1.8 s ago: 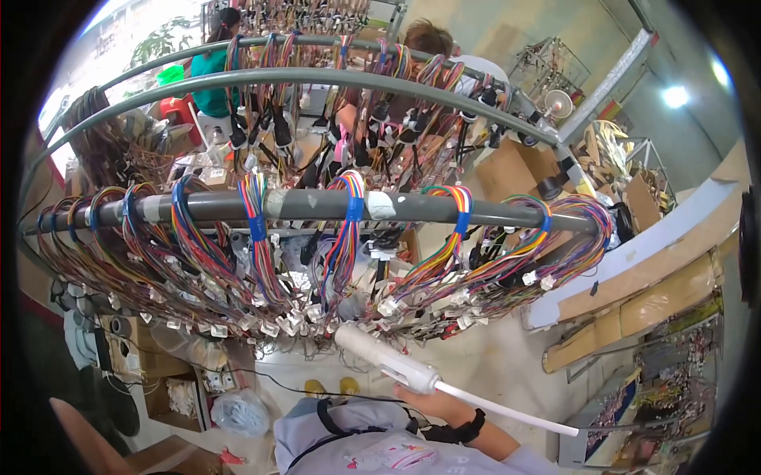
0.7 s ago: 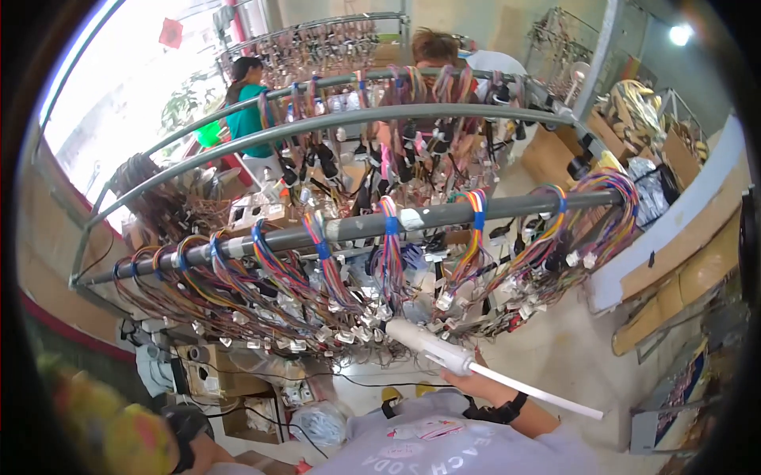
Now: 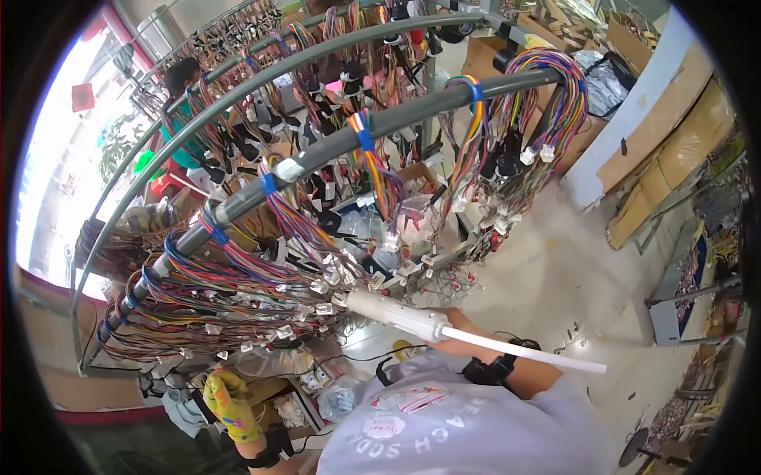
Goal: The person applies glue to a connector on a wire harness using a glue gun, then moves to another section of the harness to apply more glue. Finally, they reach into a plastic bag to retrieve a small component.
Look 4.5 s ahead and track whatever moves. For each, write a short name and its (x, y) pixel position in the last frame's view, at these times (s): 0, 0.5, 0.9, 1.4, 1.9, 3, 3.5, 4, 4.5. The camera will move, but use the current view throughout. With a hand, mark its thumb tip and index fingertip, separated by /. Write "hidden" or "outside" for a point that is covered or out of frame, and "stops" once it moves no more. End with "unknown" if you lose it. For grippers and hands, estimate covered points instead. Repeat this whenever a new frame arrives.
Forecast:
white hot glue gun: (402, 317) (434, 298) (441, 277) (384, 279) (329, 311) (357, 289) (381, 289) (454, 286) (486, 254)
left hand: (210, 377)/(230, 375) (243, 380)/(268, 379) (284, 382)/(306, 376) (296, 443)/(306, 432) (408, 465)/(411, 456) (435, 455)/(428, 456) (392, 433)/(386, 430) (400, 362)/(392, 358) (407, 302)/(397, 296)
right hand: (424, 339)/(414, 316) (456, 318)/(445, 302) (465, 298)/(448, 282) (408, 302)/(395, 293) (364, 317)/(350, 315) (392, 295)/(375, 298) (411, 298)/(397, 293) (475, 294)/(457, 287) (502, 276)/(485, 268)

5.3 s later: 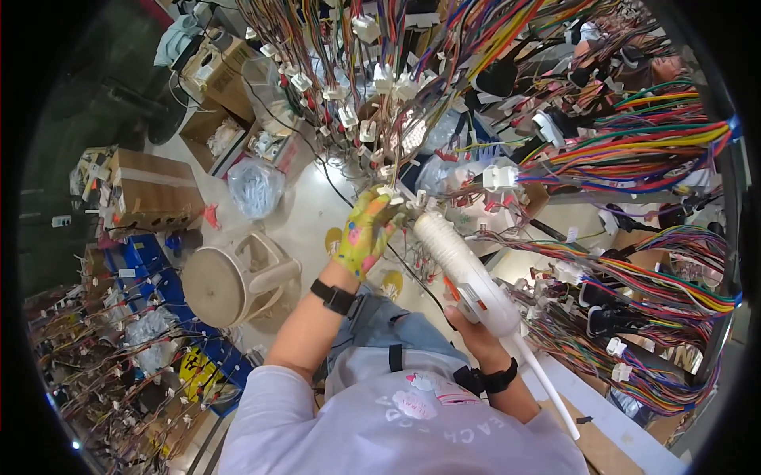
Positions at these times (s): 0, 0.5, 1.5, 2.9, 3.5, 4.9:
white hot glue gun: (468, 275) (448, 279) stops
multicolored wire harness with white connectors: (458, 77) (437, 112) (441, 128) (435, 125) stops
left hand: (384, 199)/(388, 186) (372, 223)/(377, 206) (377, 231)/(382, 215) stops
right hand: (444, 309)/(449, 291) (431, 321)/(434, 289) (425, 316)/(427, 289) (427, 314)/(430, 310) (430, 314)/(432, 311) (429, 310)/(431, 304)

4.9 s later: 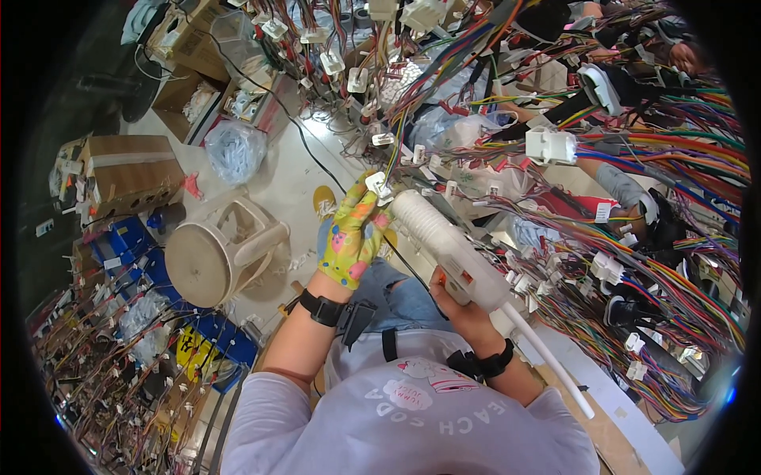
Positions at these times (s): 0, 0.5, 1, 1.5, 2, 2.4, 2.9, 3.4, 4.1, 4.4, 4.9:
white hot glue gun: (452, 252) (448, 252) (434, 264) (466, 246) (461, 238) (455, 253) (462, 259) (450, 255) stops
multicolored wire harness with white connectors: (438, 71) (425, 65) (395, 68) (552, 45) (581, 62) (548, 66) (518, 46) (501, 56) (505, 58) (502, 58) (496, 59)
left hand: (375, 196)/(375, 172) (364, 193)/(368, 173) (351, 187)/(363, 176) (365, 178)/(377, 161) (360, 166)/(380, 156) (360, 170)/(382, 169) (363, 169)/(386, 170) (364, 171)/(394, 168) (360, 172)/(392, 169) stops
right hand: (433, 288)/(435, 280) (430, 295)/(430, 271) (425, 303)/(427, 284) (442, 293)/(449, 253) (435, 287)/(444, 244) (434, 295)/(439, 263) (438, 303)/(447, 266) (432, 298)/(435, 264) (430, 297)/(431, 272) stops

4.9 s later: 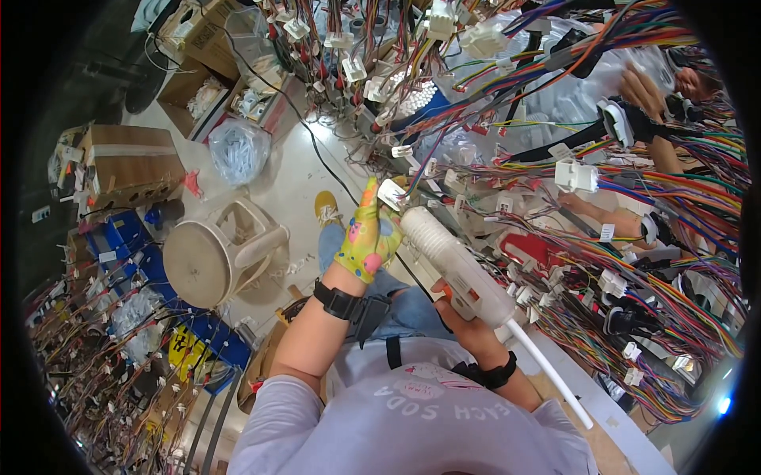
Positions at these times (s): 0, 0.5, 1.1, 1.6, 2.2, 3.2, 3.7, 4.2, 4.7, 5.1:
left hand: (370, 179)/(401, 180) (370, 179)/(402, 180) (375, 170)/(402, 183) (373, 169)/(400, 181) (378, 173)/(387, 186) (382, 192)/(398, 183) (398, 221)/(394, 184) (399, 230)/(389, 186) (396, 220)/(387, 185) (401, 224)/(392, 184)

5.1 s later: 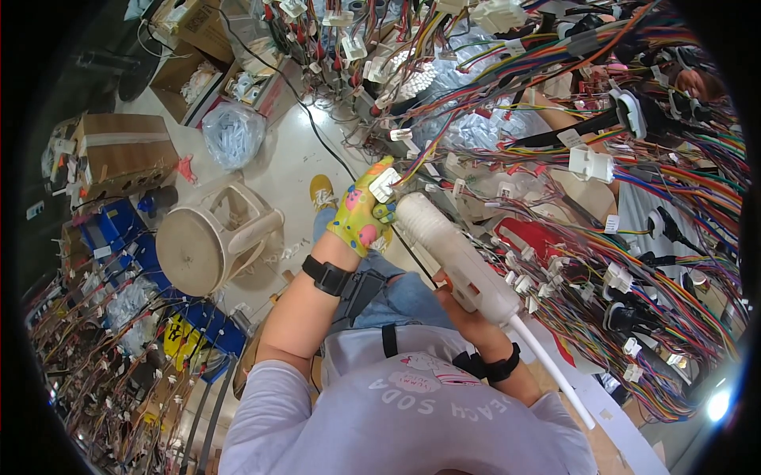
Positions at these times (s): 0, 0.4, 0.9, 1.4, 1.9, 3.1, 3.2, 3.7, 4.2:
white hot glue gun: (458, 260) (462, 258) (462, 260) (457, 265) (477, 258) (484, 268) (481, 267) (478, 264) (494, 269)
multicolored wire harness with white connectors: (511, 69) (514, 71) (517, 74) (513, 71) (517, 69) (531, 47) stops
multicolored wire harness with white connectors: (625, 170) (625, 170) (625, 170) (625, 170) (625, 170) (595, 150) (595, 148) (592, 163) (595, 165)
left hand: (400, 209)/(391, 168) (386, 188)/(397, 171) (400, 214)/(403, 171) (389, 187)/(396, 169) (383, 120)/(402, 128) (416, 191)/(429, 175) (412, 194)/(424, 178) (421, 202)/(430, 181) (441, 230)/(452, 222)
right hand: (440, 295)/(444, 271) (444, 295)/(445, 271) (445, 297)/(447, 275) (441, 301)/(441, 279) (453, 300)/(460, 260) (455, 308)/(465, 273) (455, 305)/(463, 271) (454, 302)/(465, 267) (464, 310)/(480, 269)

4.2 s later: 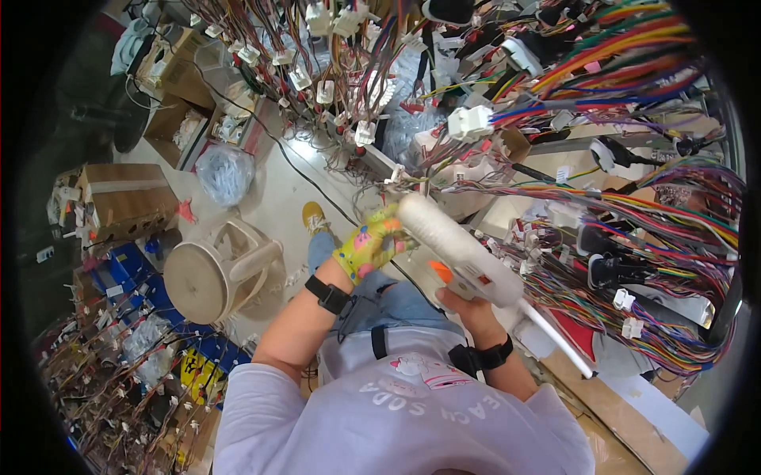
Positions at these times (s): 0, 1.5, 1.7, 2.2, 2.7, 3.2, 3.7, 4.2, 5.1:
white hot glue gun: (461, 252) (435, 269) (446, 262) (412, 312) (417, 309) (424, 305) (426, 302) (428, 293) (421, 277)
multicolored wire harness with white connectors: (505, 114) (510, 107) (510, 111) (515, 126) (488, 121) (462, 103) (464, 100) (486, 102) (494, 119)
left hand: (402, 222)/(412, 214) (418, 202)/(413, 179) (389, 201)/(390, 181) (370, 206)/(385, 193) (385, 207)/(388, 196) (378, 178)/(377, 170) (380, 176)/(386, 183) (345, 198)/(347, 187) (340, 220)/(348, 200)
right hand: (437, 295)/(448, 254) (420, 311)/(431, 264) (423, 308)/(429, 262) (416, 332)/(411, 311) (419, 332)/(414, 310) (422, 332)/(418, 306) (425, 329)/(421, 304) (426, 325)/(424, 289) (420, 314)/(422, 280)

